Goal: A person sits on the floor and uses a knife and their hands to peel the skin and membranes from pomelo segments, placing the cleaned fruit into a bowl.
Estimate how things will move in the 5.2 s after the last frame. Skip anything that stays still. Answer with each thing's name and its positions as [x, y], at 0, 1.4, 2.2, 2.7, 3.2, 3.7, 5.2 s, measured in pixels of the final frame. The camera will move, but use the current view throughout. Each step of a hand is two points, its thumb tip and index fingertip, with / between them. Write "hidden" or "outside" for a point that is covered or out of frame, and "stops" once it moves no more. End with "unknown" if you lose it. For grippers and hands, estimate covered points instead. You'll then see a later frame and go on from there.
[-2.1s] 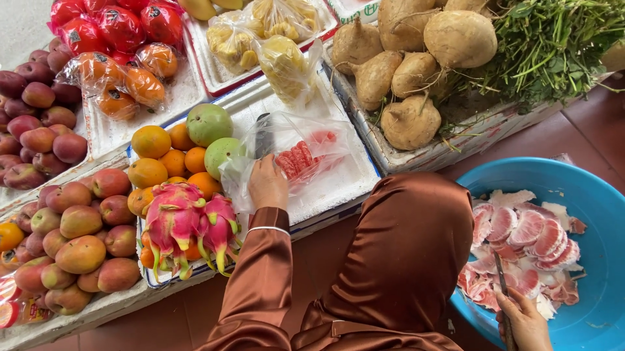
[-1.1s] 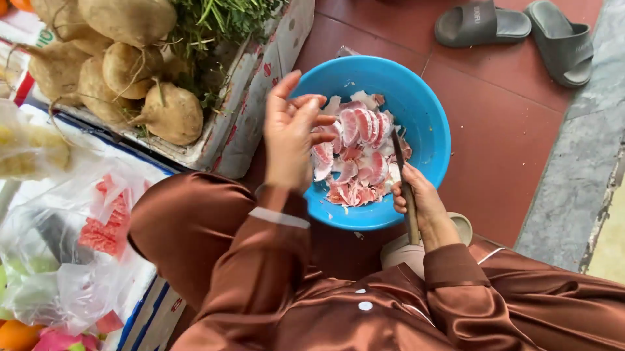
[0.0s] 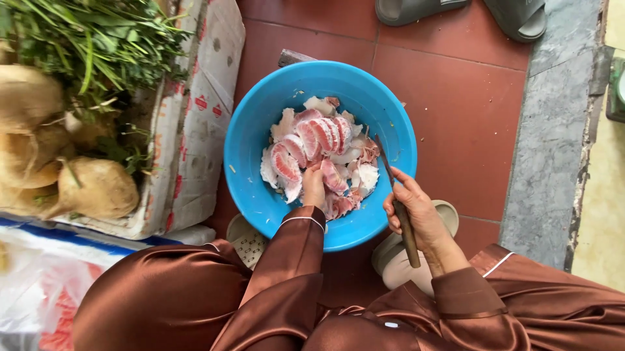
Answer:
knife with wooden handle: [397, 200] [369, 244] [382, 249] [376, 239] [391, 236] [386, 249] [381, 225]
pink pomelo segment: [332, 175] [350, 303] [326, 234] [334, 250] [344, 254] [348, 262] [377, 287]
left hand: [330, 169]/[331, 162] [322, 183]/[324, 169] [318, 170]/[325, 161] [324, 173]/[323, 162] [336, 178]/[334, 175] [333, 180]/[331, 177] [352, 182]/[355, 182]
right hand: [398, 183]/[391, 168] [358, 249]/[363, 213] [392, 227]/[366, 218] [368, 245]/[371, 191] [385, 239]/[384, 188] [382, 248]/[376, 201] [371, 230]/[383, 174]

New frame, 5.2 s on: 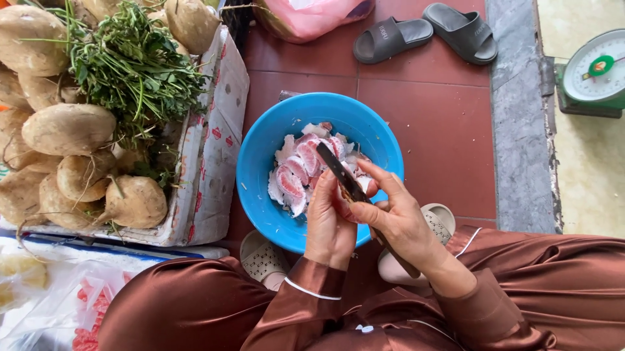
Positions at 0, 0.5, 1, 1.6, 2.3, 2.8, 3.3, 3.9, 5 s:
knife with wooden handle: [363, 203] [366, 219] [361, 205] [364, 205] [359, 207] [357, 195] [360, 193] [324, 223] [324, 223]
pink pomelo segment: [344, 198] [343, 194] [352, 204] [356, 202] [349, 199] [351, 203] [340, 206] [339, 200] [342, 200]
left hand: [335, 168]/[338, 169] [330, 169]/[330, 171] [343, 172]/[343, 176] [343, 178]/[344, 178] [332, 175]/[334, 174] [337, 179]/[337, 177] [326, 180]/[328, 183] [327, 183]/[331, 171] [348, 183]/[349, 175]
right hand: [355, 206]/[360, 162] [364, 221]/[368, 181] [362, 198]/[363, 162] [368, 191]/[362, 169] [365, 201]/[360, 181] [364, 185]/[355, 173] [376, 172]/[358, 168] [347, 178]/[345, 171] [356, 174]/[350, 173]

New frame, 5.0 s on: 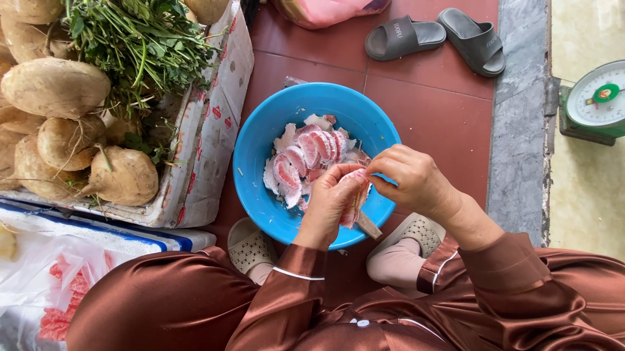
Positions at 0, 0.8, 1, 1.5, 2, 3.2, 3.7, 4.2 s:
pink pomelo segment: [353, 195] [354, 207] [352, 213] [354, 219] [344, 190] [357, 179] [340, 179] [342, 168]
left hand: [362, 179]/[362, 170] [373, 199]/[373, 192] [370, 205]/[371, 200] [364, 198]/[373, 188] [334, 166]/[336, 163] [359, 167]/[364, 158] [316, 153]/[328, 144] [347, 172]/[334, 148]
right hand: [372, 170]/[367, 168] [379, 162]/[374, 174] [369, 166]/[369, 177] [379, 114]/[373, 120] [357, 182]/[354, 169] [370, 175]/[364, 176] [362, 179]/[357, 181] [346, 189]/[346, 187]

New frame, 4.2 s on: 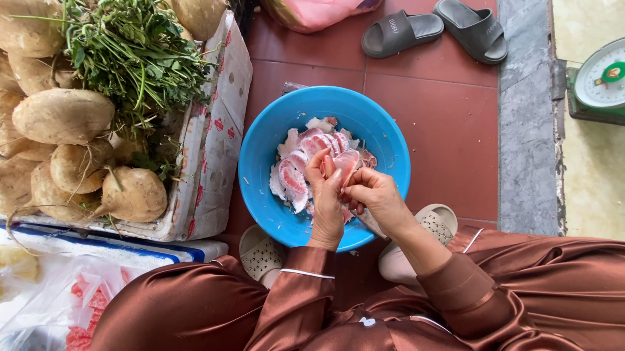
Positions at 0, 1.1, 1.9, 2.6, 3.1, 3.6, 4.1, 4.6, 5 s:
pink pomelo segment: [341, 170] [335, 178] [336, 177] [340, 181] [331, 186] [338, 167] [353, 177] [352, 172] [355, 178]
left hand: [345, 174]/[331, 151] [322, 167]/[315, 150] [325, 165]/[326, 157] [330, 160]/[332, 162] [319, 162]/[325, 152] [341, 166]/[324, 152] [347, 167]/[342, 153] [347, 168]/[343, 153] [344, 165]/[357, 152]
right hand: [347, 190]/[347, 189] [350, 194]/[349, 190] [348, 199]/[348, 203] [362, 177]/[365, 176] [380, 150]/[383, 153] [360, 175]/[360, 152] [374, 157]/[373, 149] [369, 161]/[370, 162] [374, 166]/[372, 166]

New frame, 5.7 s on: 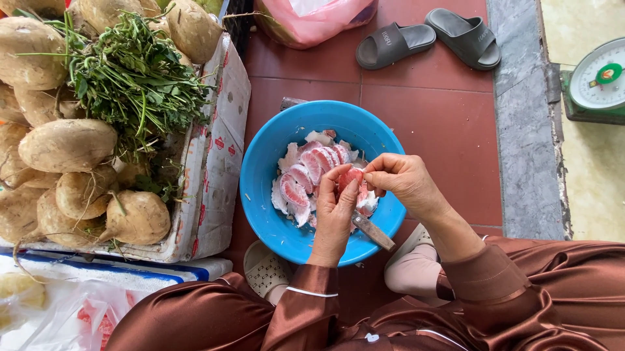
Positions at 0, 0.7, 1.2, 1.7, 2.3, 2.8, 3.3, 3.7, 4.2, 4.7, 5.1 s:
pink pomelo segment: [353, 183] [360, 188] [337, 194] [319, 183] [328, 186] [328, 186] [335, 194] [319, 184] [328, 181] [337, 191] [339, 194]
left hand: [355, 181]/[350, 164] [352, 180]/[361, 171] [323, 174]/[331, 167] [279, 176]/[307, 155] [316, 172]/[316, 158] [320, 168]/[315, 160] [327, 172]/[331, 164] [288, 172]/[305, 153] [316, 173]/[312, 152] [327, 177]/[328, 169] [331, 175]/[337, 176]
right hand: [369, 179]/[366, 178] [377, 171]/[371, 169] [365, 184]/[370, 186] [360, 196]/[353, 191] [342, 193]/[337, 189] [340, 197]/[344, 196] [370, 155]/[376, 155] [361, 183]/[361, 172] [336, 180]/[334, 172] [345, 183]/[343, 178] [350, 185]/[348, 180]

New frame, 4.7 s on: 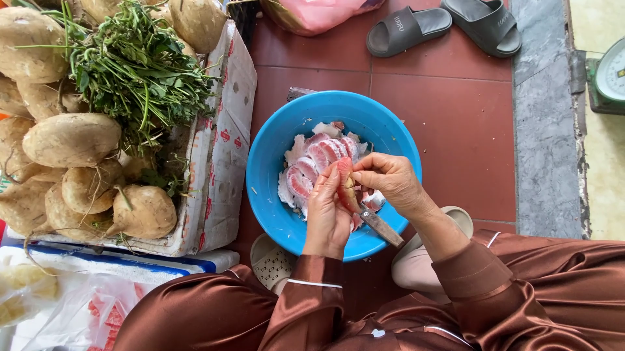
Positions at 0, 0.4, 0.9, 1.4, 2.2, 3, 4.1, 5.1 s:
pink pomelo segment: [347, 185] [349, 188] [352, 185] [350, 187] [358, 191] [360, 193] [363, 198] [358, 191]
left hand: [336, 171]/[337, 162] [340, 169]/[346, 170] [342, 171]/[339, 163] [336, 170]/[341, 165] [348, 169]/[352, 168] [351, 173]/[357, 172] [358, 177]/[359, 177] [348, 174]/[348, 170]
right hand: [354, 177]/[352, 171] [360, 179]/[357, 173] [358, 178]/[358, 172] [380, 167]/[375, 167] [363, 174]/[363, 172] [368, 178]/[368, 179] [379, 169]/[380, 178] [370, 188]/[366, 183]

